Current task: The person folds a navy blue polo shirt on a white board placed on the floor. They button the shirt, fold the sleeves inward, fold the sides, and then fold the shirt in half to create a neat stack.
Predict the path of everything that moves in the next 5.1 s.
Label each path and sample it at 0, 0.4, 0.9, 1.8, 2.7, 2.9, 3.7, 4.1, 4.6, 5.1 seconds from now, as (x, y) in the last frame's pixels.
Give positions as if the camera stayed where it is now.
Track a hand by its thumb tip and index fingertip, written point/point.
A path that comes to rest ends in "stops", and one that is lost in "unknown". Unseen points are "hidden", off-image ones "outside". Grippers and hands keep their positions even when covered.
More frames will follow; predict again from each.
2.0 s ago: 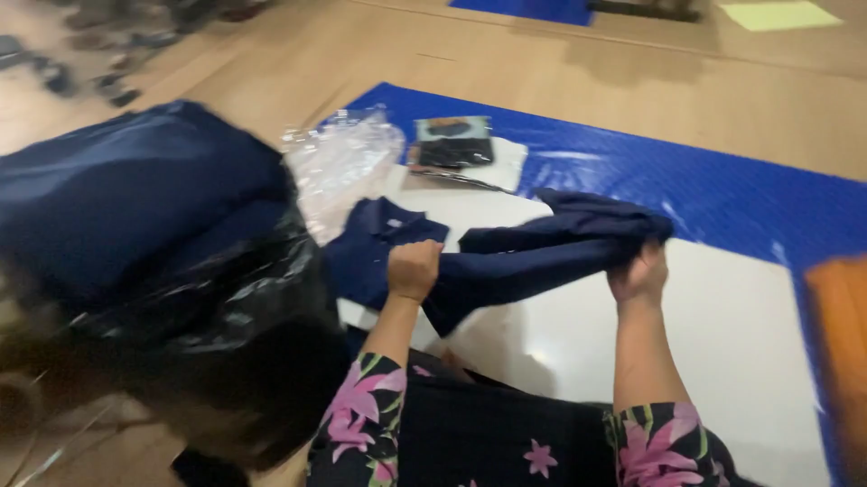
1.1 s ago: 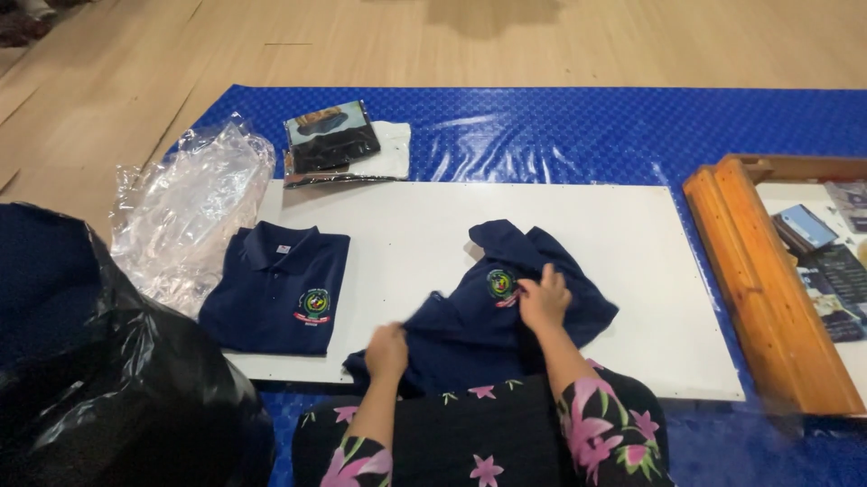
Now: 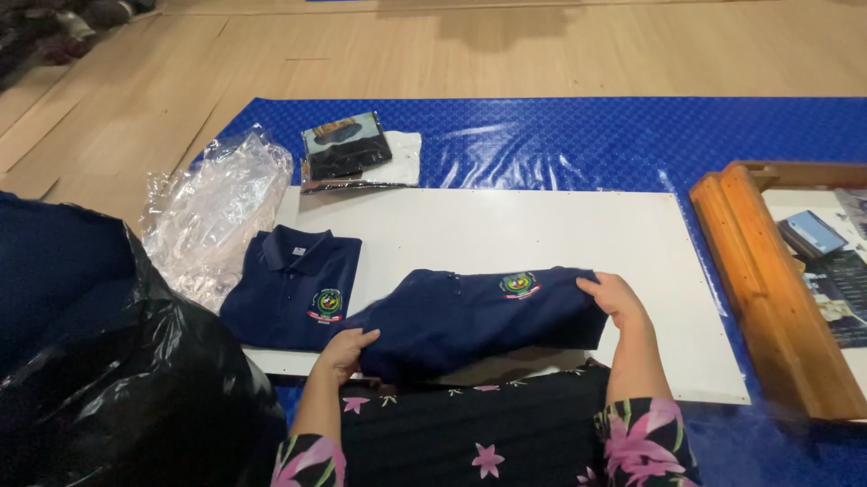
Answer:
navy blue polo shirt: (467, 322) (476, 327) (471, 324) (465, 211) (479, 324) stops
left hand: (383, 331)/(381, 328) (377, 331)/(366, 328) (353, 327)/(340, 329) (328, 208)/(312, 195) (459, 335)/(462, 331) (461, 333)/(463, 329) (467, 331)/(468, 332) (468, 335)/(468, 338) (465, 343)/(461, 337) (465, 341)/(458, 329)
right hand: (570, 279)/(577, 281) (606, 293)/(611, 291) (602, 290)/(604, 276) (612, 199)/(618, 194) (462, 340)/(481, 329) (473, 337)/(481, 332) (476, 337)/(473, 331) (473, 342)/(475, 343) (469, 346)/(472, 348) (471, 339)/(469, 347)

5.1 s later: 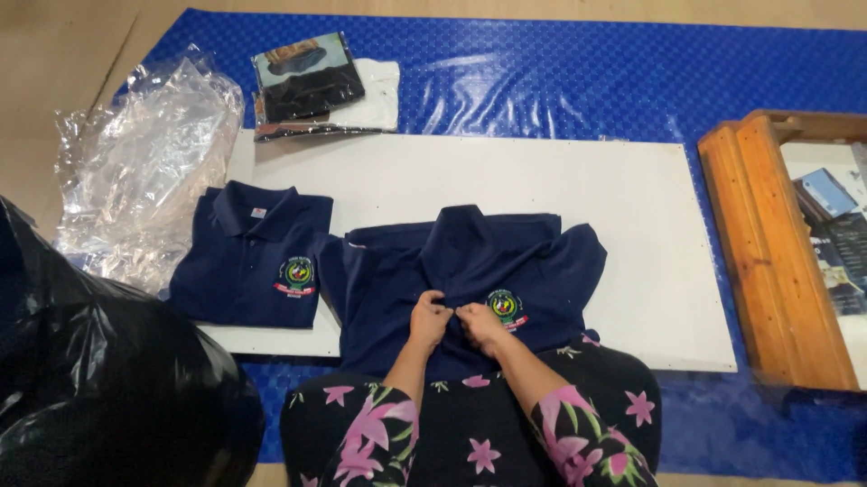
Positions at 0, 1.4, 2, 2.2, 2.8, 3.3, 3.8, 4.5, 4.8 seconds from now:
right hand: (456, 309)/(454, 316) (457, 302)/(458, 297) (454, 301)/(452, 304) (452, 306)/(453, 308) (446, 311)/(453, 313) (453, 295)/(454, 299) (454, 296)/(457, 301) (453, 298)/(455, 303) (441, 289)/(454, 270)

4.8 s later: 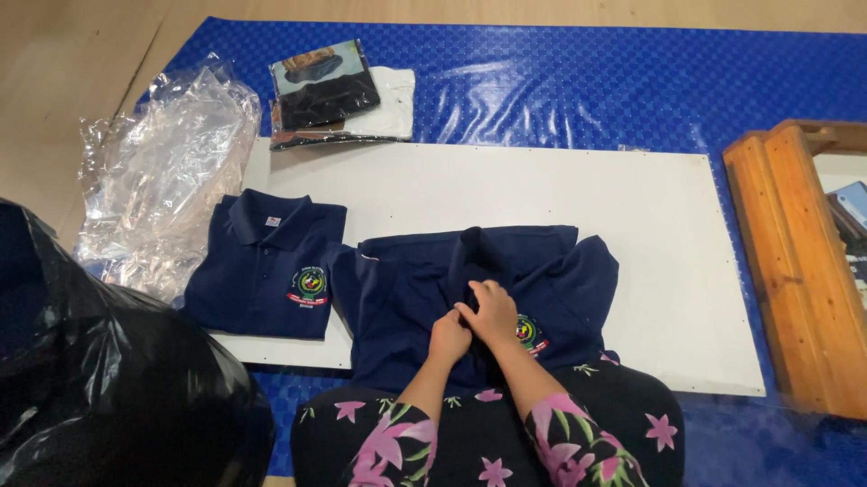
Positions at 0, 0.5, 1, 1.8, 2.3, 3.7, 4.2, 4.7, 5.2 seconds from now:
left hand: (464, 328)/(465, 317) (453, 301)/(453, 296) (448, 307)/(445, 295) (459, 307)/(447, 304) (467, 308)/(447, 292) (446, 285)/(451, 276) (447, 292)/(457, 285) (479, 294)/(472, 284) (490, 285)/(491, 266)
right hand: (457, 301)/(471, 282) (464, 302)/(470, 295) (461, 289)/(443, 278) (446, 304)/(446, 301) (450, 308)/(448, 306) (491, 285)/(487, 288) (488, 303)/(492, 289) (514, 266)/(516, 266) (516, 276)/(519, 269)

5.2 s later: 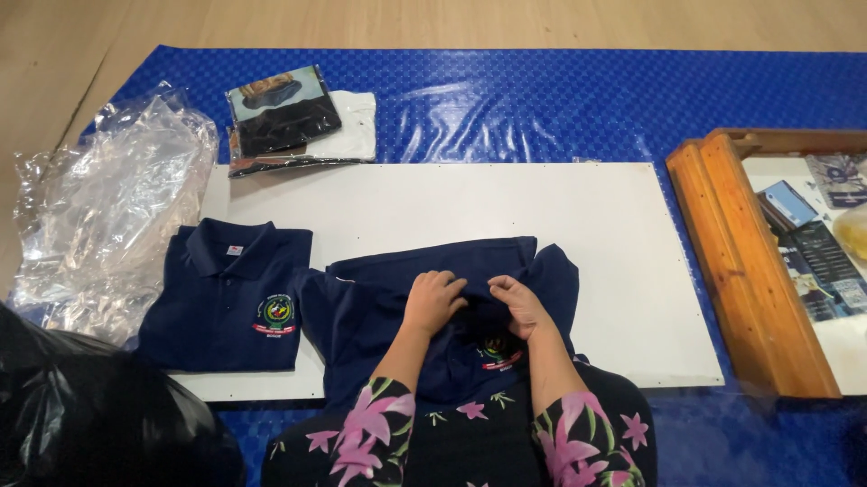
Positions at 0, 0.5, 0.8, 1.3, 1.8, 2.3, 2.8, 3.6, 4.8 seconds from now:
navy blue polo shirt: (444, 325) (446, 326) (447, 325) (443, 323) (446, 324) (450, 324) (446, 327) (447, 330) (443, 225)
left hand: (463, 300)/(464, 281) (451, 271)/(449, 278) (446, 267)/(442, 250) (367, 298)/(370, 284) (411, 309)/(405, 315) (415, 342)/(408, 335) (381, 286)/(379, 273) (419, 289)/(422, 307) (378, 197)/(371, 197)
right hand: (488, 289)/(490, 282) (484, 335)/(476, 320) (475, 353)/(476, 342) (429, 321)/(432, 309) (436, 299)/(434, 296) (438, 249)/(434, 249) (501, 263)/(495, 259) (495, 272)/(497, 273) (592, 162)/(586, 166)

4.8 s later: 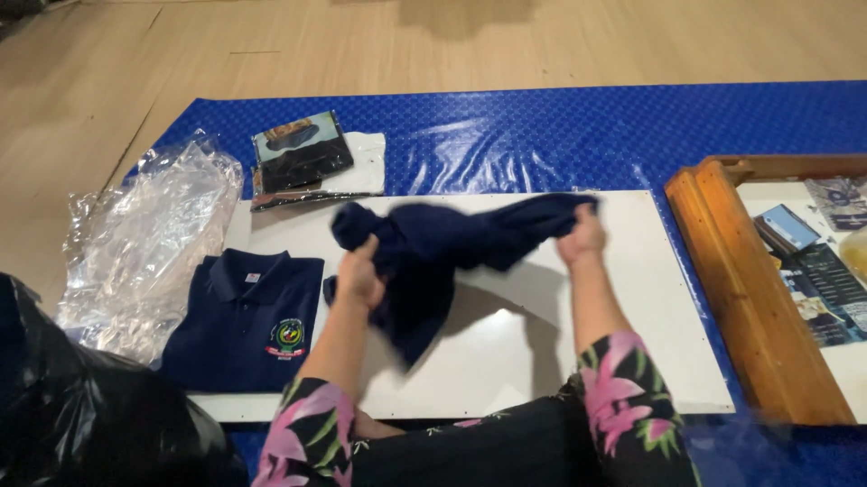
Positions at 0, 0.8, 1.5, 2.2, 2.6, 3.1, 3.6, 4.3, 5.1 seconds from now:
navy blue polo shirt: (440, 254) (500, 284) (508, 307) (497, 313) (491, 312) (494, 311) (478, 302) (457, 303) (474, 283)
left hand: (378, 229)/(374, 229) (369, 345)/(363, 366) (337, 318)/(335, 321) (332, 332)/(333, 353) (343, 327)/(320, 323) (432, 397)/(395, 407) (340, 269)/(339, 271) (354, 252)/(345, 264) (359, 218)/(346, 230)
right hand: (579, 194)/(575, 198) (652, 322)/(689, 336) (616, 320)/(633, 298) (581, 318)/(601, 296) (586, 329)/(603, 305) (597, 350)/(623, 344) (591, 227)/(594, 228) (567, 213)/(578, 209) (619, 182)/(635, 180)

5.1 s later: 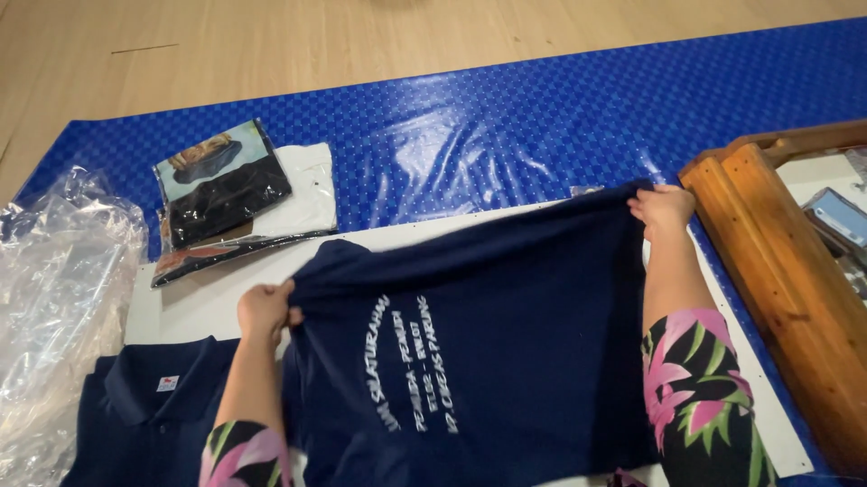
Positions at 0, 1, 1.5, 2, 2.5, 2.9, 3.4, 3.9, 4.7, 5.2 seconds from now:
navy blue polo shirt: (467, 349) (473, 327) (487, 324) (496, 345) (486, 356) (497, 363) (478, 362) (483, 359) (488, 331) (489, 329)
left hand: (303, 285)/(289, 299) outside (304, 411)/(298, 419) (301, 405)/(304, 412) (298, 447)/(291, 457) (385, 453)/(354, 400) (351, 469)/(336, 413) outside (334, 426)/(324, 435) (305, 412)/(301, 407)
right hand: (634, 190)/(653, 185) (659, 375)/(682, 357) (691, 367)/(712, 367) (717, 390)/(716, 404) (717, 404)/(718, 404) (626, 415)/(638, 371) (653, 419)/(676, 373) (697, 453)/(684, 428) (681, 342)/(687, 354) (705, 343)/(711, 355)

